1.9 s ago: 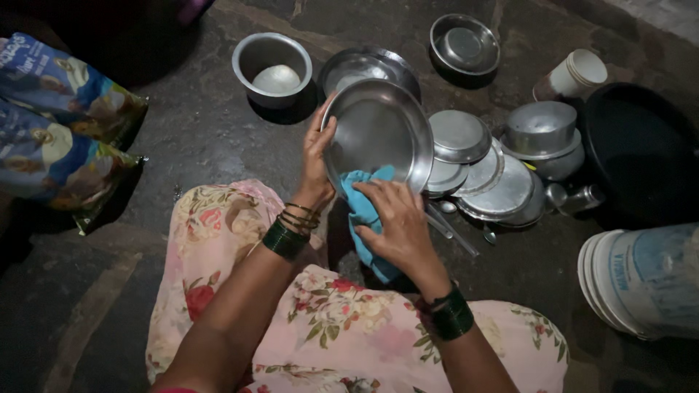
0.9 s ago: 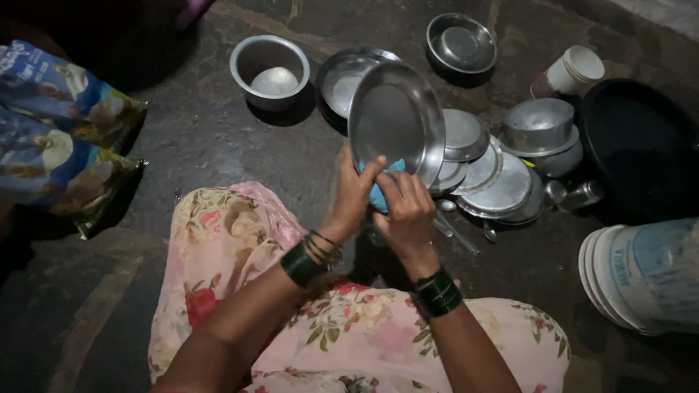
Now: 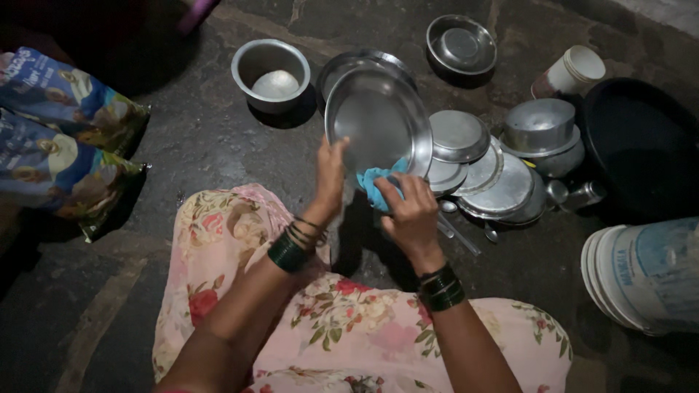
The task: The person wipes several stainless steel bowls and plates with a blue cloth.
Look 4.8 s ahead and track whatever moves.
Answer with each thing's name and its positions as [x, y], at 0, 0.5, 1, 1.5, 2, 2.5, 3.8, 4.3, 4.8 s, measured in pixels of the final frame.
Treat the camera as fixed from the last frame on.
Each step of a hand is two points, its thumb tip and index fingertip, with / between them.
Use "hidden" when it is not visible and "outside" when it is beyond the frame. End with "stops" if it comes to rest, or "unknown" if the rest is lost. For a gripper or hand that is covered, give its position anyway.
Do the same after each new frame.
round stainless steel plate: [378, 129] [385, 141] [391, 140] [398, 141] [419, 169] [415, 169] [417, 181] stops
blue cloth: [379, 186] [382, 200] [435, 210] [457, 185] [377, 178] [443, 173] [428, 162] [400, 159] [459, 171]
left hand: [343, 140]/[347, 130] [348, 139]/[356, 137] [336, 138]/[347, 135] [331, 138]/[340, 128] [358, 162]/[365, 150] [361, 154]/[368, 154] [392, 164]/[400, 169] [389, 169]/[395, 163] [395, 170]/[404, 173]
right hand: [391, 206]/[380, 177] [388, 210]/[381, 180] [436, 182]/[442, 158] [466, 169]/[491, 154] [379, 197]/[371, 164] [442, 158]/[462, 136] [417, 155]/[437, 133] [395, 191]/[402, 156] [463, 140]/[485, 131]

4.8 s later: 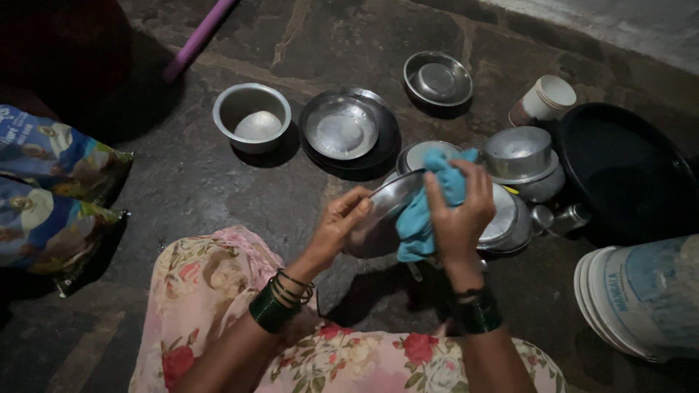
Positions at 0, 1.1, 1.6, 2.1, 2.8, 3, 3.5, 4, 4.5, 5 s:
round stainless steel plate: [393, 214] [387, 213] [398, 200] [400, 223] [395, 219] [400, 216] [385, 222] [405, 213] [402, 228] [395, 227]
blue cloth: [428, 202] [383, 196] [451, 195] [445, 205] [430, 201] [442, 199] [391, 193] [455, 198] [446, 205] [435, 201]
left hand: [367, 204]/[377, 205] [362, 204]/[374, 192] [356, 198]/[366, 194] [386, 243]/[386, 207] [384, 243]/[388, 208] [383, 242]/[388, 208] [378, 238]/[380, 216] [385, 244]/[390, 218] [391, 264]/[397, 221] [381, 259]/[388, 227]
right hand: [429, 172]/[449, 162] [371, 206]/[386, 179] [467, 166]/[468, 154] [442, 177]/[452, 163] [426, 177]/[443, 161] [447, 169]/[452, 162] [378, 205]/[395, 180] [464, 167]/[460, 165] [446, 181]/[454, 168] [432, 177]/[444, 163]

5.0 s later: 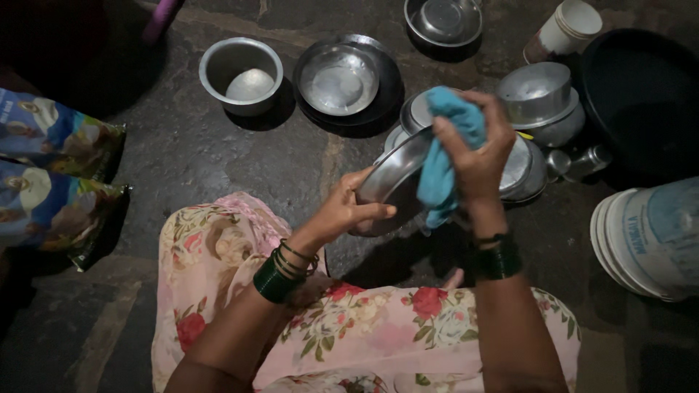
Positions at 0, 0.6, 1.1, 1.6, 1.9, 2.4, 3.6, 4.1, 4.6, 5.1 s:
round stainless steel plate: [402, 181] [391, 186] [413, 173] [404, 192] [401, 191] [391, 151] [370, 144] [370, 143] [387, 159] [379, 156]
blue cloth: [446, 148] [395, 143] [476, 147] [455, 161] [440, 159] [479, 151] [440, 161] [376, 136] [361, 136] [390, 143]
left hand: [388, 216]/[395, 181] [383, 209]/[389, 178] [392, 213]/[399, 168] [393, 223]/[405, 183] [394, 221]/[405, 184] [358, 177]/[361, 144] [316, 132]/[332, 137] [303, 129]/[333, 127] [329, 135]/[347, 128] [323, 134]/[347, 123]
right hand: [441, 121]/[455, 104] [386, 157]/[401, 127] [483, 110]/[483, 113] [447, 130]/[462, 110] [427, 131]/[443, 109] [480, 111]/[472, 114] [433, 137]/[448, 114] [359, 173]/[366, 121] [362, 165]/[351, 123] [379, 156]/[378, 115]

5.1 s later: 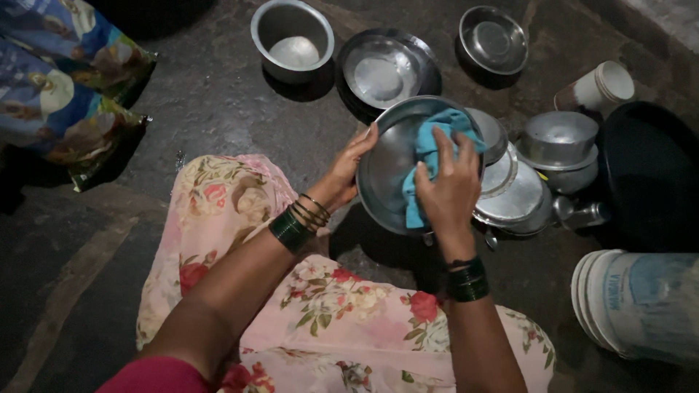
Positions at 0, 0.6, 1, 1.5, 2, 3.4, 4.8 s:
round stainless steel plate: [417, 165] [397, 138] [409, 151] [418, 178] [412, 152] [421, 176] [421, 175]
blue cloth: [437, 156] [386, 197] [417, 167] [433, 164] [407, 167] [433, 164] [436, 166]
left hand: [372, 128]/[393, 125] [346, 113]/[359, 99] [359, 114]/[382, 109] [383, 141]/[400, 136] [353, 121]/[374, 115] [379, 140]/[397, 135] [377, 137]/[397, 135]
right hand: [421, 165]/[435, 126] [387, 213]/[377, 186] [407, 183]/[409, 148] [432, 169]/[436, 133] [396, 180]/[403, 145] [425, 165]/[443, 134] [434, 165]/[447, 135]

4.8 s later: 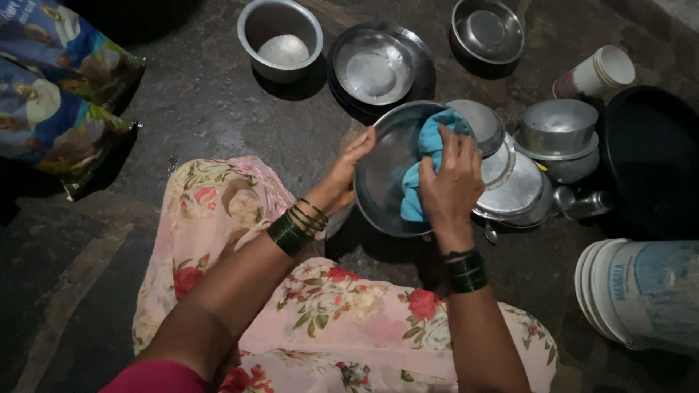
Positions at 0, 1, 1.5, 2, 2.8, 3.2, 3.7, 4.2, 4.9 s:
round stainless steel plate: [415, 169] [416, 170] [404, 152] [418, 173] [395, 134] [389, 137] [411, 130] [413, 130] [417, 146]
blue cloth: [430, 159] [394, 160] [410, 177] [401, 156] [365, 209] [369, 173] [460, 180] [478, 176] [383, 149]
left hand: [368, 132]/[390, 129] [369, 135]/[391, 133] [346, 117]/[372, 114] [366, 138]/[385, 138] [332, 112]/[358, 112] [330, 113]/[359, 114] [346, 117]/[360, 114] [338, 114]/[370, 117] [366, 139]/[377, 123]
right hand: [428, 159]/[440, 127] [386, 179]/[390, 142] [412, 172]/[425, 148] [394, 175]/[396, 139] [359, 200]/[361, 167] [367, 200]/[364, 162] [455, 166]/[461, 139] [494, 163]/[483, 155] [371, 182]/[374, 148]

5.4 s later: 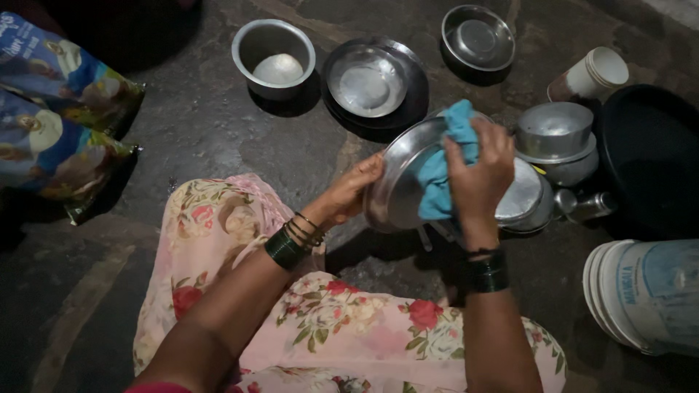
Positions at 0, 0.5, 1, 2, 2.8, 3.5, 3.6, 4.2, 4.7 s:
round stainless steel plate: [415, 175] [412, 175] [404, 185] [412, 196] [413, 191] [409, 193] [410, 193] [398, 206] [399, 202]
blue cloth: [448, 162] [398, 155] [426, 158] [462, 178] [466, 174] [462, 175] [465, 174] [433, 184] [442, 182]
left hand: [379, 169]/[396, 157] [378, 166]/[394, 152] [382, 171]/[401, 164] [399, 206]/[416, 179] [399, 212]/[413, 169] [399, 216]/[415, 176] [398, 217]/[415, 174] [396, 220]/[414, 187] [394, 218]/[412, 189]
right hand: [447, 143]/[467, 122] [390, 177]/[397, 147] [413, 149]/[432, 134] [461, 145]/[469, 141] [474, 136]/[472, 138] [469, 139]/[468, 135] [473, 137]/[469, 134] [427, 151]/[441, 143] [437, 147]/[450, 144]

